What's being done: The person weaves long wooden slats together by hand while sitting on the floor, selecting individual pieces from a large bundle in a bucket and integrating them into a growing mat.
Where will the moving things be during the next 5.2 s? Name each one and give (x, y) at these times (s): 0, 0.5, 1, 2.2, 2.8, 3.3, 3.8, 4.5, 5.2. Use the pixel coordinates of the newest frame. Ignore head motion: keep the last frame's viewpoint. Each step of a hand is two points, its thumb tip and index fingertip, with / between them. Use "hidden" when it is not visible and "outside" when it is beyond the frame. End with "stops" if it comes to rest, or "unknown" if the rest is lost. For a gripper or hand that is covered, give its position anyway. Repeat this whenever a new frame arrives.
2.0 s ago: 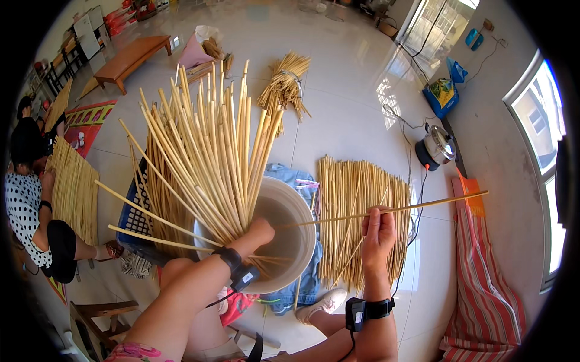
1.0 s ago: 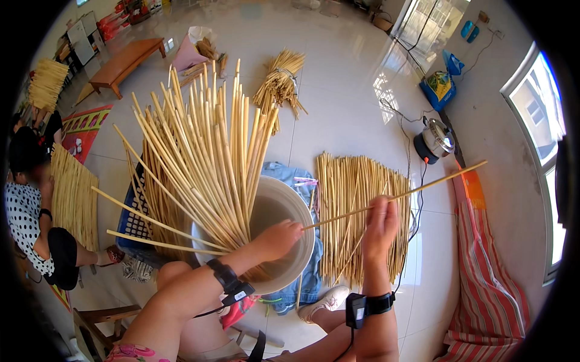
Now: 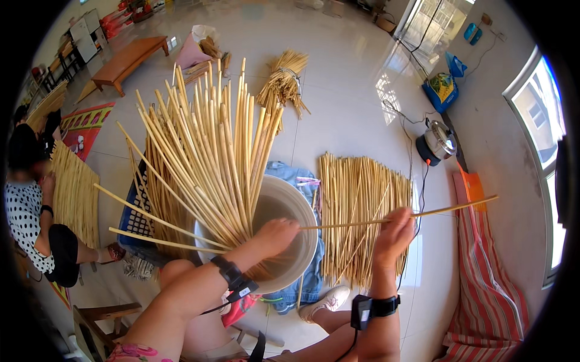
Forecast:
long pale reed: (397, 217) (389, 220) (374, 195) (405, 222) (402, 222) (407, 218) (411, 216) (407, 196) (401, 173)
left hand: (294, 231)/(293, 229) (266, 244)/(269, 234) (303, 238)/(301, 235) (287, 231)/(279, 232) (283, 217)/(284, 216) (295, 233)/(296, 232) (296, 234)/(298, 235) (284, 232)/(280, 226) (295, 238)/(293, 233)
right hand: (406, 210)/(391, 219) (363, 219)/(361, 227) (342, 213)/(342, 212) (441, 215)/(428, 219) (444, 217)/(431, 221) (431, 210)/(420, 215) (423, 208)/(413, 214) (373, 205)/(365, 207) (344, 211)/(338, 212)

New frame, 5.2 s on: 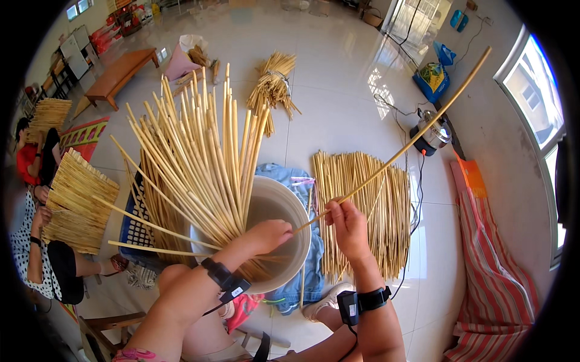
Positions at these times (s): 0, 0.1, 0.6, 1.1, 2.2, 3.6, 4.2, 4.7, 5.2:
long pale reed: (390, 163) (396, 166) (408, 184) hidden hidden hidden hidden hidden hidden
thin pale reed: hidden hidden hidden (201, 121) (112, 158) hidden hidden (144, 149) (144, 149)
long pale reed: (176, 252) (176, 252) (176, 252) (176, 252) (176, 252) (229, 184) (276, 177) (265, 169) (287, 113)
long pale reed: (161, 230) (161, 230) (161, 230) (161, 230) (161, 230) (216, 191) (266, 155) (247, 150) (247, 150)
left hand: (290, 236)/(287, 232) (293, 237)/(290, 233) (298, 226)/(296, 215) (203, 131)/(207, 132) (146, 226)/(148, 229) (232, 180)/(232, 179) (267, 227)/(262, 216) (264, 221)/(258, 227) (271, 210)/(266, 213)
right hand: (333, 205)/(329, 207) (349, 198)/(342, 203) (379, 194)/(369, 201) (383, 195)/(369, 190) (341, 199)/(332, 205) (265, 232)/(269, 224) (292, 213)/(297, 214) (302, 216)/(307, 218) (295, 215)/(298, 212)

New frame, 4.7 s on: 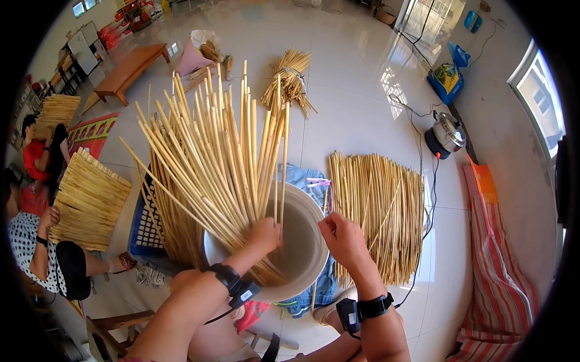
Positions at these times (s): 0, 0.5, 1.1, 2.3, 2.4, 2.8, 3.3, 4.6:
long pale reed: (284, 172) (311, 117) (412, 177) (420, 185) (425, 199) (418, 197) (402, 206) (397, 204)
left hand: (279, 224)/(274, 230) (290, 217)/(284, 218) (290, 227)/(279, 222) (321, 236)/(317, 246) (319, 241)/(318, 249) (323, 244)/(318, 253) (319, 257)/(330, 260) (307, 262)/(320, 262)
right hand: (322, 224)/(326, 225) (315, 222)/(317, 220) (360, 211)/(362, 213) (388, 202)/(380, 204) (416, 197)/(406, 203) (410, 198)/(402, 206) (408, 195)/(400, 202) (393, 193)/(384, 202)

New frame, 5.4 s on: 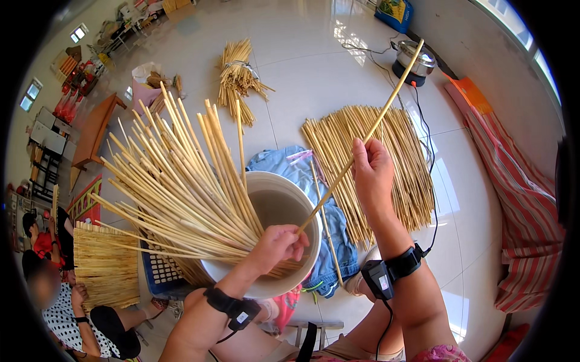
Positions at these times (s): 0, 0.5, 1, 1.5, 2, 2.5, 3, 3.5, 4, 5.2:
long pale reed: (364, 143) (367, 138) (352, 128) (341, 131) (376, 125) (375, 117) (375, 115) (373, 119) (357, 131) (307, 213)
left hand: (294, 240)/(310, 240) (282, 215)/(282, 209) (275, 217)/(269, 215) (299, 210)/(304, 209) (305, 214)/(313, 214) (304, 213)/(309, 221) (304, 213)/(312, 215) (304, 215)/(313, 214) (298, 217)/(293, 205) (281, 209)/(279, 203)
right hand: (358, 140)/(355, 156) (356, 141)/(354, 151) (308, 188)/(309, 184) (305, 200)/(303, 198) (346, 154)/(340, 162) (330, 168)/(323, 175) (330, 170)/(323, 177) (336, 164)/(327, 174) (340, 158)/(337, 167) (293, 259)/(295, 246)

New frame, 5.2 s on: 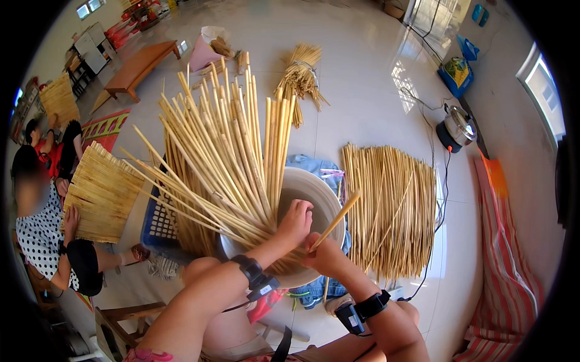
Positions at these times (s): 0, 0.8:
left hand: (309, 212)/(309, 206) (276, 251)/(278, 248)

